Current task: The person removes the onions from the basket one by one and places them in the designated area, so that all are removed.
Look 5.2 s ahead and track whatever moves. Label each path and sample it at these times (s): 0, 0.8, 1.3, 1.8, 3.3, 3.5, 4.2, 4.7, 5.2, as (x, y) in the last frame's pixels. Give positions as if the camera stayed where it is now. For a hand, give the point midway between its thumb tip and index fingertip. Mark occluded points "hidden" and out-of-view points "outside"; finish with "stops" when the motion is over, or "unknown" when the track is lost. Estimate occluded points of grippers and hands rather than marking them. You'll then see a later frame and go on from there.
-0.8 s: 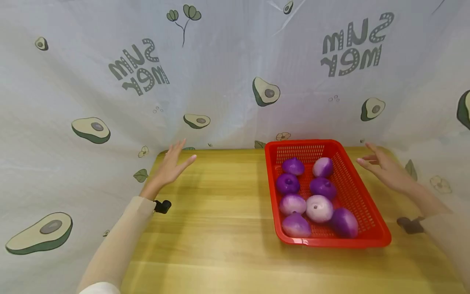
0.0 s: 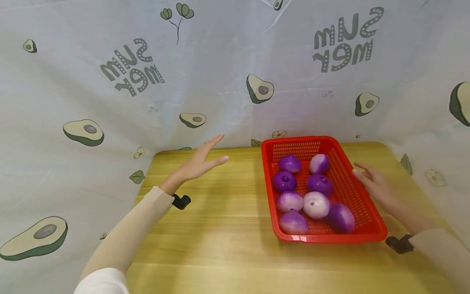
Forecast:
purple and white onion: (293, 223) (293, 223) (293, 223) (293, 223) (297, 221) (296, 221) (298, 219) (303, 210) (296, 193)
left hand: (234, 145) (275, 165) (296, 185) (307, 205) (310, 229) (309, 229) (312, 221) (316, 208) (307, 189)

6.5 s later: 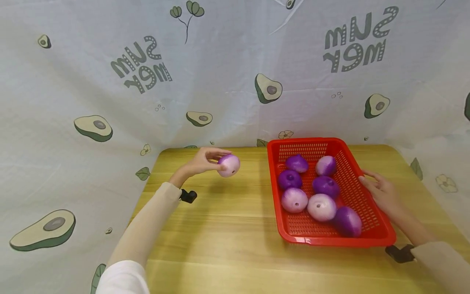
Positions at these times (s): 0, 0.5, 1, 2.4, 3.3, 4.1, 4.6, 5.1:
purple and white onion: (228, 165) (217, 166) (207, 165) (207, 169) (212, 171) stops
left hand: (236, 161) (226, 162) (217, 163) (219, 170) (224, 167) (247, 162) (267, 166) (297, 173)

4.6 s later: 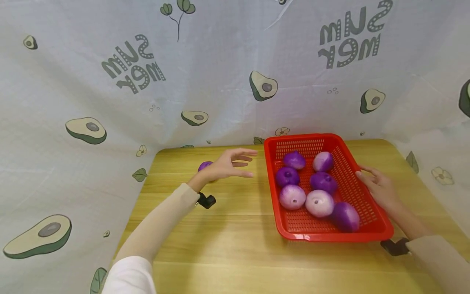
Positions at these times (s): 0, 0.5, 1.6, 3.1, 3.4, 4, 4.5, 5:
purple and white onion: (346, 216) (346, 216) (346, 216) (348, 216) (347, 216) (347, 209) (340, 193) (320, 172)
left hand: (264, 164) (294, 171) (346, 183) (366, 215) (363, 221) (363, 215) (357, 196) (334, 174)

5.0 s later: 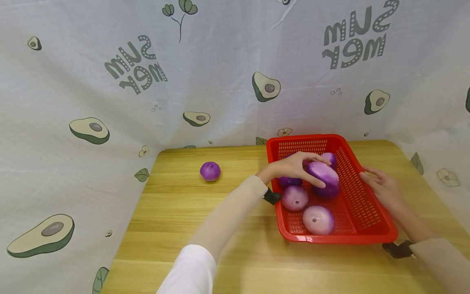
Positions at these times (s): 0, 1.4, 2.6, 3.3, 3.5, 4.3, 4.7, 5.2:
purple and white onion: (323, 174) (250, 152) (242, 166) stops
left hand: (337, 176) (262, 150) (255, 167) (256, 168) (256, 168) (254, 166) (254, 162) (268, 155)

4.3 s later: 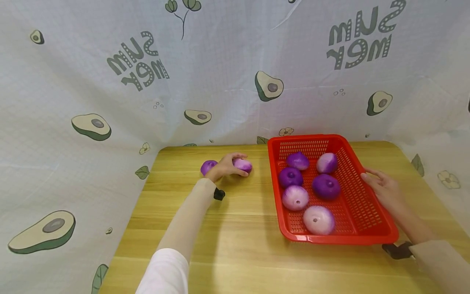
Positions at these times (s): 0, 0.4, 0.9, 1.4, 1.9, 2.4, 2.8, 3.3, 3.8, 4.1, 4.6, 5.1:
pale purple and white onion: (319, 220) (319, 220) (319, 220) (319, 220) (319, 220) (319, 220) (319, 220) (319, 220) (319, 220) (319, 219) (323, 207) (314, 177)
left hand: (256, 166) (256, 161) (270, 155) (297, 157) (322, 173) (338, 199) (342, 210) (338, 219) (336, 224) (336, 225) (341, 210) (328, 175)

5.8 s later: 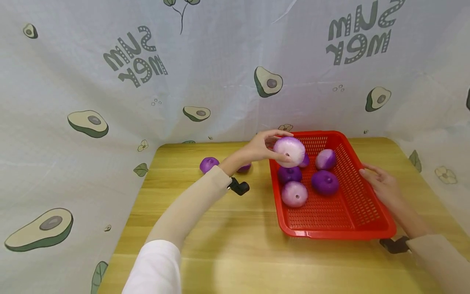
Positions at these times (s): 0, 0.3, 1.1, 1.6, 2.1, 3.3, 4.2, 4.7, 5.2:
pale purple and white onion: (289, 152) (274, 147) (227, 139) (201, 145) (183, 151) (169, 164) stops
left hand: (300, 147) (285, 143) (235, 135) (208, 140) (189, 147) (173, 160) (173, 160) (175, 153) (186, 141)

